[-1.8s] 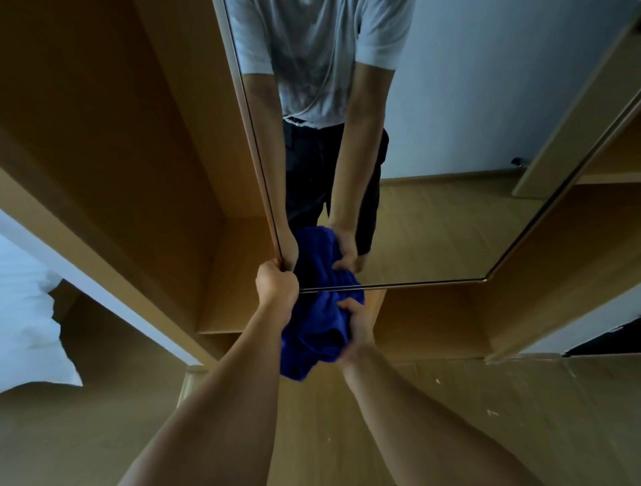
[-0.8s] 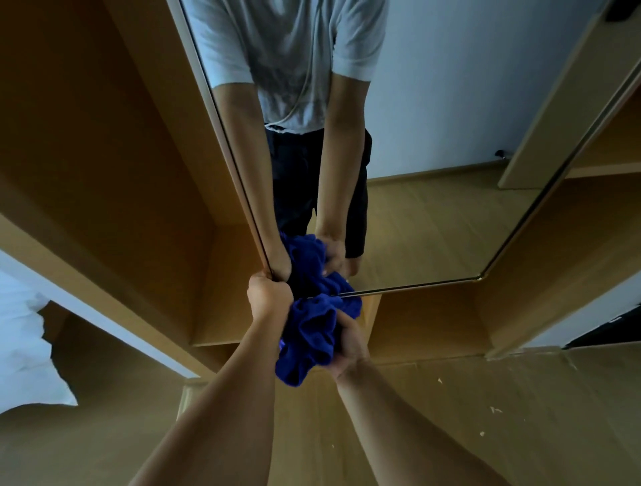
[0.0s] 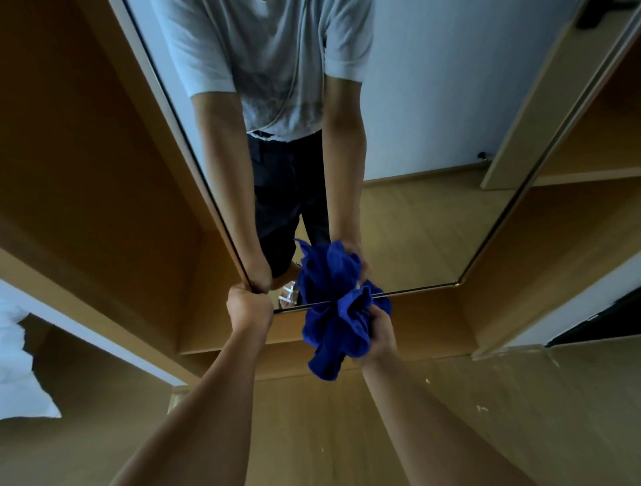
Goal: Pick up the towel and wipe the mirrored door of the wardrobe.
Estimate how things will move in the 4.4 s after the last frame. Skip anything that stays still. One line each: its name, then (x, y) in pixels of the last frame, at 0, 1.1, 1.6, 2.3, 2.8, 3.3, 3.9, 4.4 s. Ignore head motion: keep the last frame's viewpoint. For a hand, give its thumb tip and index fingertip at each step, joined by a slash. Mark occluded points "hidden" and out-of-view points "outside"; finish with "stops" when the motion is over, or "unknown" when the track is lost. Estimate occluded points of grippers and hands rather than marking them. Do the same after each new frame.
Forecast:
blue towel: (343, 329) (526, 252) outside hidden hidden hidden hidden hidden
left hand: (257, 302)/(251, 282) (235, 241)/(225, 214) (143, 8)/outside unknown
right hand: (351, 298)/(338, 291) (522, 228)/(517, 222) unknown

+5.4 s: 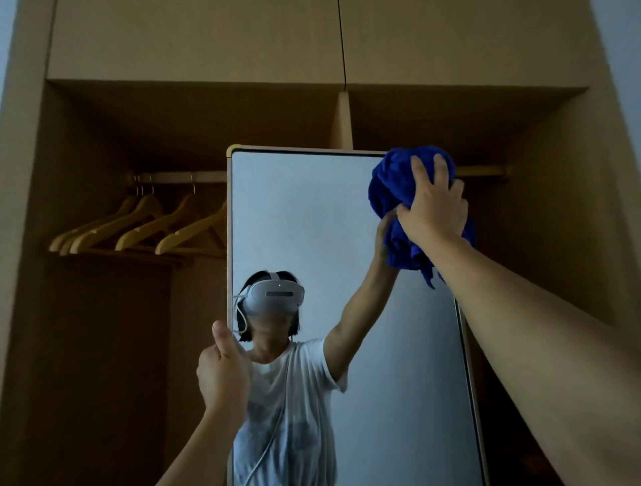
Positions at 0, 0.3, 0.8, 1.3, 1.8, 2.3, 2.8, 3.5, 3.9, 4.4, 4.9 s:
blue towel: (419, 205) (395, 204) (276, 223) (285, 315) (326, 202) (289, 272) (386, 219) (410, 247) (341, 227) (305, 311) (291, 398)
left hand: (215, 321)/(241, 355) (216, 322)/(240, 357) (217, 320)/(240, 356) (232, 326)/(247, 348) (215, 320)/(238, 349) (223, 321)/(241, 344) (217, 319)/(238, 352) (219, 318)/(237, 355) (220, 318)/(238, 359) (230, 344)/(245, 380) (219, 408)/(252, 402)
right hand: (400, 203)/(418, 157) (371, 197)/(394, 153) (250, 238)/(243, 185) (258, 342)/(251, 293) (302, 213)/(297, 160) (274, 314)/(249, 269) (363, 225)/(374, 177) (390, 249)/(419, 201) (319, 242)/(323, 189) (284, 344)/(276, 291) (270, 427)/(249, 383)

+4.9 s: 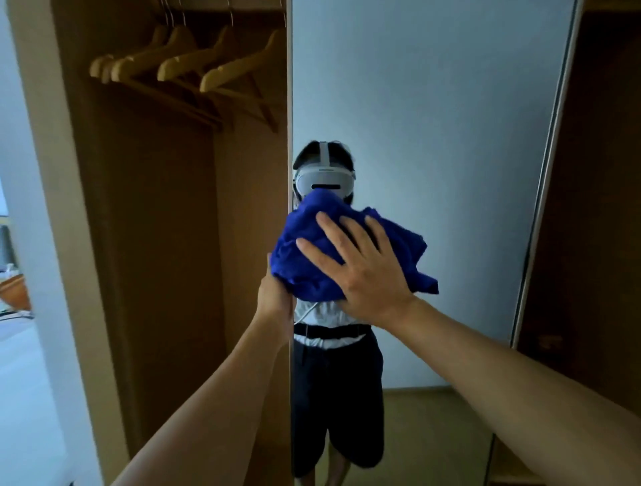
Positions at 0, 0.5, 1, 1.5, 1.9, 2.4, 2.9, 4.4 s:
blue towel: (346, 248) (363, 317) (377, 288) (394, 194) (423, 214) (437, 256) (455, 212) (379, 290)
left hand: (276, 251)/(304, 251) (279, 241)/(300, 265) (282, 240)/(303, 269) (283, 237)/(303, 265) (279, 240)/(299, 270) (277, 239)/(292, 261) (277, 238)/(286, 255) (286, 301)/(307, 319)
right hand: (324, 270)/(306, 229) (350, 339)/(320, 313) (356, 313)/(340, 277) (383, 224)/(361, 173) (396, 236)/(399, 184) (417, 280)/(404, 237) (428, 233)/(438, 180) (357, 311)/(358, 267)

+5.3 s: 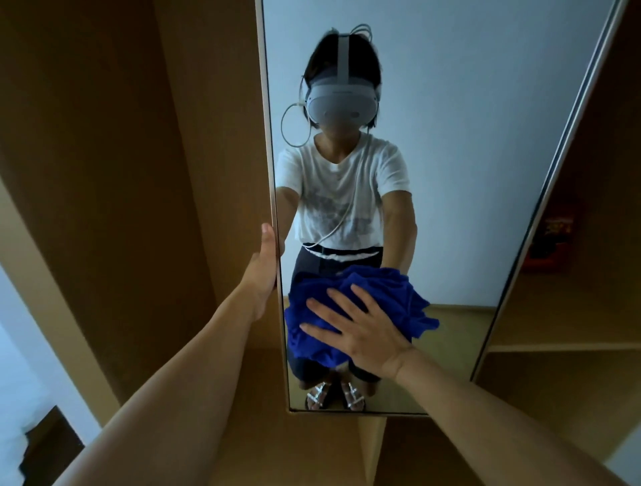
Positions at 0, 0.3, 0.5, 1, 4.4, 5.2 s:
blue towel: (353, 314) (353, 263) (346, 299) (330, 384) (427, 426) (449, 415)
left hand: (268, 214)/(273, 249) (271, 247)/(303, 263) (271, 251)/(300, 266) (275, 310)/(285, 307) (273, 333)/(288, 343) (273, 333)/(286, 342)
right hand: (340, 331)/(307, 315) (328, 286)/(313, 250) (320, 321)/(302, 292) (318, 404)/(295, 382) (407, 424)/(427, 400) (448, 400)/(481, 394)

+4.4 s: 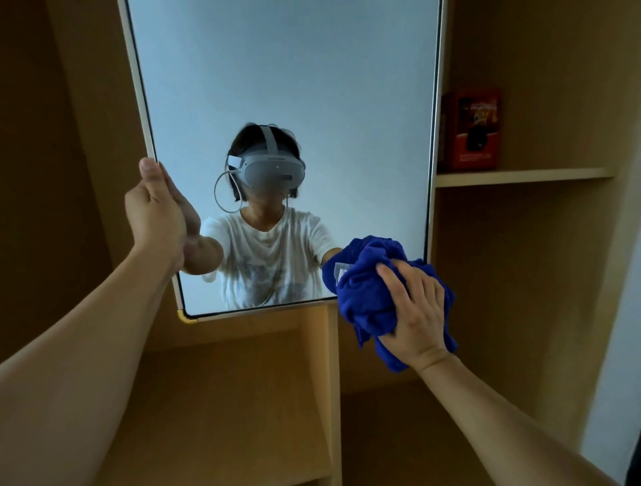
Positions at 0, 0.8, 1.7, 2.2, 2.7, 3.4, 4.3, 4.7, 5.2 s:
blue towel: (389, 299) (414, 281) (375, 320) (258, 345) (212, 345) (309, 340) (394, 254) (392, 174) (228, 139)
left hand: (140, 155)/(172, 188) (140, 155)/(170, 191) (139, 156)/(168, 196) (138, 155)/(172, 190) (141, 159)/(176, 184) (140, 157)/(172, 186) (134, 158)/(170, 192) (137, 159)/(169, 198) (145, 173)/(182, 185)
right hand: (363, 306)/(381, 261) (408, 260)/(445, 233) (347, 330)/(371, 280) (234, 369)/(237, 310) (191, 377)/(174, 314) (278, 359)/(291, 299) (378, 241)/(417, 198) (372, 152)/(425, 107) (201, 165)/(188, 72)

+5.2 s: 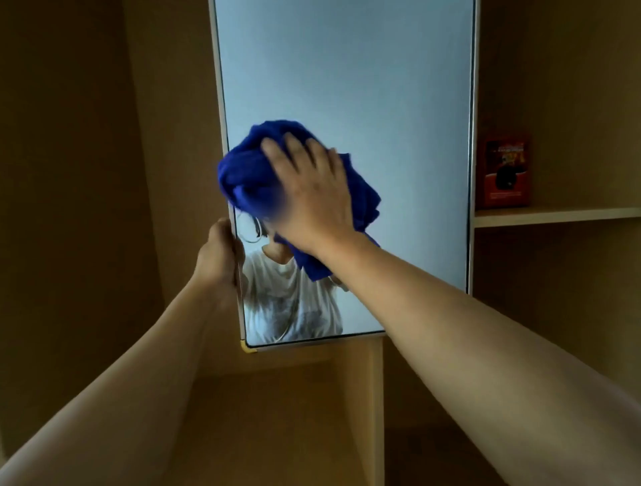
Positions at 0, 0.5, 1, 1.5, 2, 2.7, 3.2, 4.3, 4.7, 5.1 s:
blue towel: (293, 190) (282, 274) (304, 312) (309, 177) (282, 16) outside outside outside outside outside
left hand: (223, 218)/(250, 228) (191, 215)/(250, 231) (224, 209)/(247, 240) (230, 210)/(263, 229) (210, 43)/(233, 53) outside outside outside outside outside
right hand: (270, 212)/(266, 140) (253, 298)/(250, 239) (281, 344)/(259, 297) (284, 194)/(273, 140) (262, 45)/outside outside outside outside outside outside

